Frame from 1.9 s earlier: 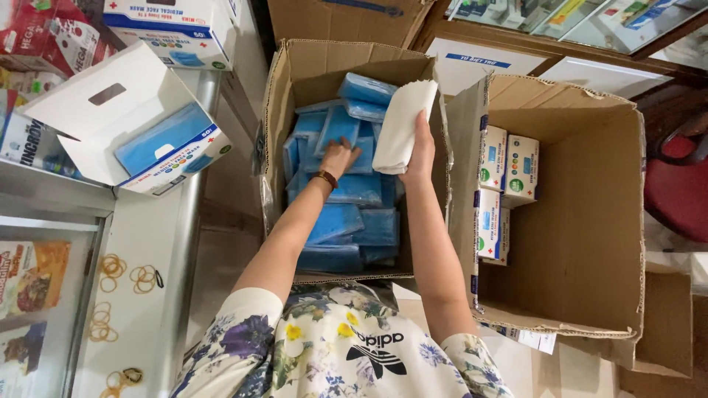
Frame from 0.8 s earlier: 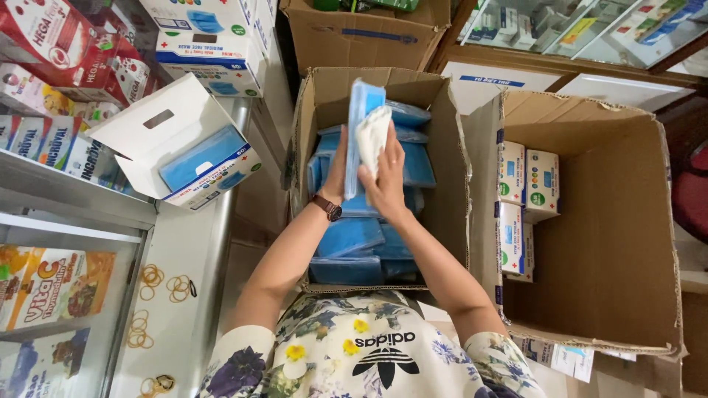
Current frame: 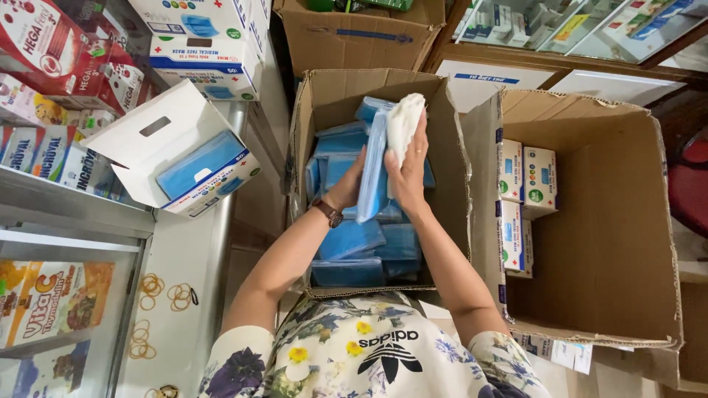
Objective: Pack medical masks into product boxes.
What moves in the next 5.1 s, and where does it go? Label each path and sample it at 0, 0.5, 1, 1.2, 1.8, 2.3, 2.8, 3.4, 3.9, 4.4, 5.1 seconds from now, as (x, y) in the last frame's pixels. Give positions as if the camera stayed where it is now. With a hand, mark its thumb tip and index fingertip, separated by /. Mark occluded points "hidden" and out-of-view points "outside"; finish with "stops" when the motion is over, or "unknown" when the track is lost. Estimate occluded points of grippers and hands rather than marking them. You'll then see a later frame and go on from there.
folded white cloth: (404, 127) (380, 163) (397, 156) (397, 139) (335, 178) (393, 129) (380, 156) (396, 151) (388, 151) (383, 156) (386, 157)
wrapped pack of blue masks: (374, 166) (362, 141) (358, 134) (351, 131) (357, 135) (370, 158) (364, 132) (364, 124) (305, 98) (190, 119) (215, 146)
left hand: (364, 146)/(389, 139) (345, 135)/(344, 105) (324, 127)/(350, 120) (316, 125)/(340, 117) (322, 128)/(366, 126) (357, 142)/(386, 140) (349, 133)/(343, 103) (345, 126)/(347, 120) (272, 115)/(261, 99) (169, 133)/(162, 113) (198, 143)/(198, 136)
right hand: (383, 155)/(401, 123) (357, 188)/(375, 145) (387, 160)/(380, 146) (388, 149)/(395, 130) (334, 207)/(330, 170) (374, 153)/(392, 121) (359, 179)/(377, 138) (385, 157)/(383, 143) (391, 146)/(386, 139) (384, 151)/(381, 143) (388, 153)/(384, 144)

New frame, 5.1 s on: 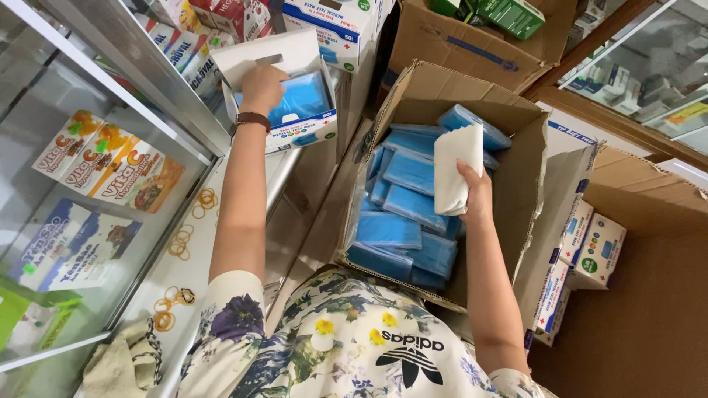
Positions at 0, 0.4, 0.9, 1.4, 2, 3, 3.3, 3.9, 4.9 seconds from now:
folded white cloth: (457, 167) (456, 168) (458, 166) (469, 163) (497, 169) (502, 168) (525, 168) (452, 152) (438, 155)
wrapped pack of blue masks: (294, 97) (295, 101) (290, 102) (281, 111) stops
wrapped pack of blue masks: (388, 230) (388, 230) (388, 230) (388, 230) (379, 228) (388, 219) (448, 197) (450, 137) (443, 138)
left hand: (283, 89)/(286, 82) (288, 85)/(291, 84) (312, 89)/(310, 91) (368, 98)/(366, 98) (399, 238)/(401, 235) (409, 225)/(407, 221) (437, 197)/(438, 193) (428, 128)/(457, 131) (424, 131)/(454, 132)
right hand: (462, 164)/(459, 155) (461, 163)/(460, 154) (463, 161)/(461, 152) (476, 159)/(473, 149) (507, 164)/(504, 154) (511, 163)/(511, 154) (523, 167)/(532, 156) (429, 176)/(457, 150) (411, 183)/(448, 152)

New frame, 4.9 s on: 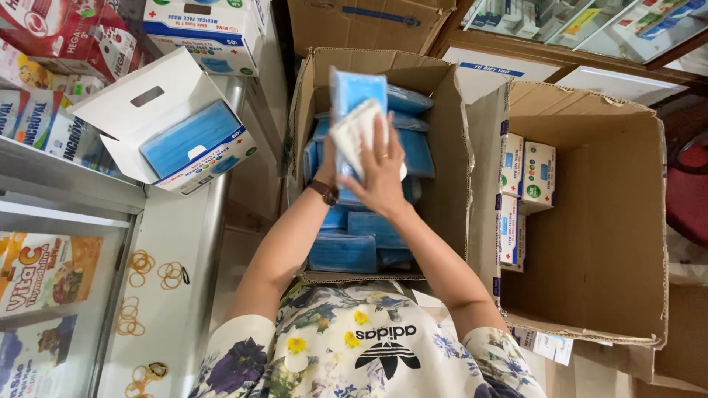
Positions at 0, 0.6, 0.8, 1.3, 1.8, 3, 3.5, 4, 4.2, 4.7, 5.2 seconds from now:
folded white cloth: (358, 135) (386, 136) (399, 152) (386, 124) (340, 161) (401, 165) (413, 148) (408, 136) (402, 136) (395, 139) (395, 144)
wrapped pack of blue masks: (358, 116) (364, 99) (365, 100) (340, 99) (339, 105) (397, 126) (386, 127) (368, 115) (325, 91) (167, 89) (187, 115)
left hand: (341, 114)/(371, 106) (345, 110)/(354, 89) (346, 114)/(359, 102) (334, 112)/(346, 96) (304, 104)/(354, 88) (383, 132)/(380, 101) (365, 117)/(366, 113) (343, 103)/(346, 101) (299, 93)/(301, 86) (153, 95)/(132, 76) (177, 104)/(170, 93)
right hand: (343, 171)/(367, 129) (366, 169)/(375, 133) (393, 147)/(393, 129) (387, 145)/(399, 118) (345, 185)/(337, 154) (384, 150)/(394, 122) (396, 136)/(395, 124) (403, 127)/(401, 121) (403, 128)/(403, 121) (394, 133)/(393, 122) (394, 137)/(394, 129)

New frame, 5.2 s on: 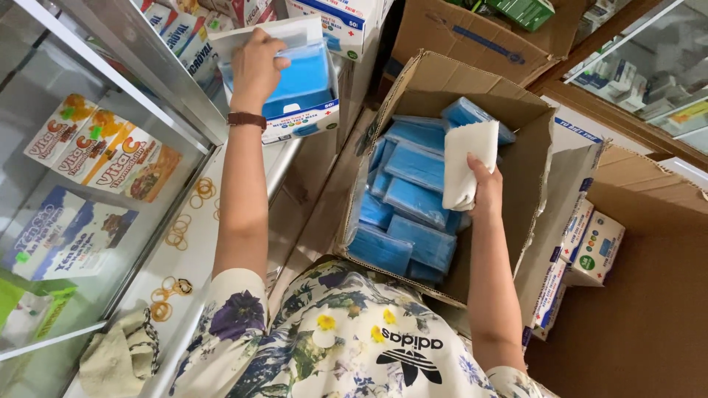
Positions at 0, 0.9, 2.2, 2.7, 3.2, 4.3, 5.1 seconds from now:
folded white cloth: (469, 165) (465, 165) (508, 168) (509, 167) (484, 156) (474, 140) (464, 165)
wrapped pack of blue masks: (292, 73) (284, 89) (277, 97) stops
wrapped pack of blue masks: (381, 249) (381, 249) (381, 256) (390, 249) (461, 152) (442, 183) (462, 123)
left hand: (286, 60)/(284, 49) (324, 88)/(316, 76) (389, 249)/(392, 242) (391, 241)/(393, 237) (445, 149)/(449, 139) (442, 146)/(468, 150) (408, 108)/(432, 99)
right hand: (472, 158)/(472, 151) (468, 160)/(467, 152) (513, 163)/(516, 152) (512, 164)/(514, 153) (475, 164)/(496, 145) (439, 164)/(471, 140) (439, 177)/(466, 149)

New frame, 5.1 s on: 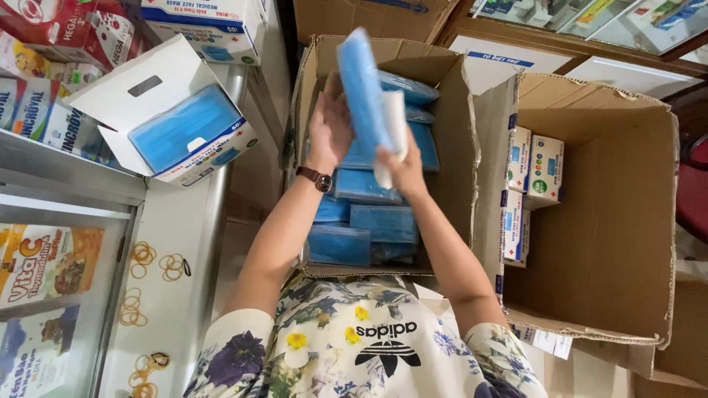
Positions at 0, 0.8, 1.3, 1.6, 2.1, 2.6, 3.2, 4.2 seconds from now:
folded white cloth: (393, 133) (351, 140) (414, 106) (365, 122) (360, 133) (394, 118) (400, 126) (386, 137)
wrapped pack of blue masks: (364, 95) (345, 98) (380, 140) (371, 113) (329, 102) (345, 97) (319, 85) (181, 107)
left hand: (320, 93)/(342, 77) (326, 95)/(367, 84) (373, 118)/(396, 117) (359, 110)/(384, 106) (282, 95)/(348, 71) (317, 96)/(340, 86) (297, 94)/(292, 66) (163, 101)/(150, 78)
right hand: (373, 152)/(390, 116) (350, 164)/(348, 134) (387, 133)/(406, 100) (349, 161)/(366, 117) (371, 165)/(346, 136) (393, 148)/(392, 104) (395, 147)/(398, 110) (381, 152)/(387, 118)

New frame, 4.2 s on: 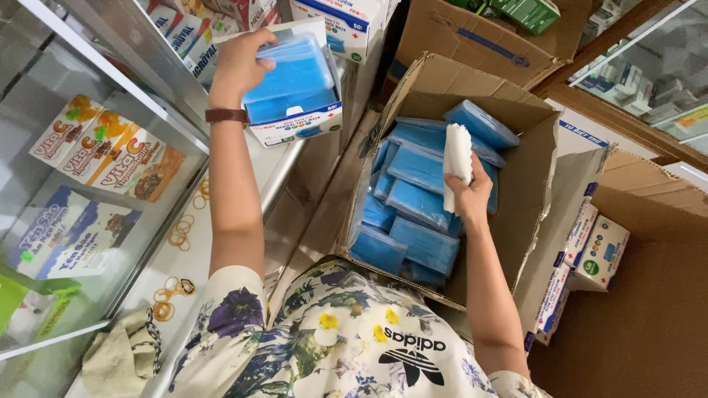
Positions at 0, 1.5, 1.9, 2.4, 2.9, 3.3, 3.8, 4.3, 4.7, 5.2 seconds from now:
folded white cloth: (457, 164) (422, 195) (428, 215) stops
white medical mask product box: (290, 94) (292, 77) (288, 84) (289, 91) (434, 81) (499, 168) (456, 170) (450, 176) (447, 177) (437, 177)
wrapped pack of blue masks: (288, 73) (294, 78) (289, 85) (289, 92) (433, 81) (496, 171) (454, 174) (447, 180) (445, 180) hidden
left hand: (275, 63)/(274, 40) (314, 85)/(312, 65) (254, 101)/(232, 83) (244, 103)/(254, 111) (375, 80)/(367, 75) (450, 156)/(444, 150) (424, 164)/(416, 142) (419, 171)/(427, 158) (412, 171)/(396, 134) (416, 179)/(404, 149)
right hand: (448, 175)/(464, 147) (414, 210)/(414, 180) (407, 172)/(412, 160) (336, 95)/(341, 94) (500, 104)/(489, 126) (538, 188)/(536, 196) (479, 191)/(502, 173) (465, 196)/(480, 178) (473, 192)/(502, 169) (461, 193)/(464, 175)

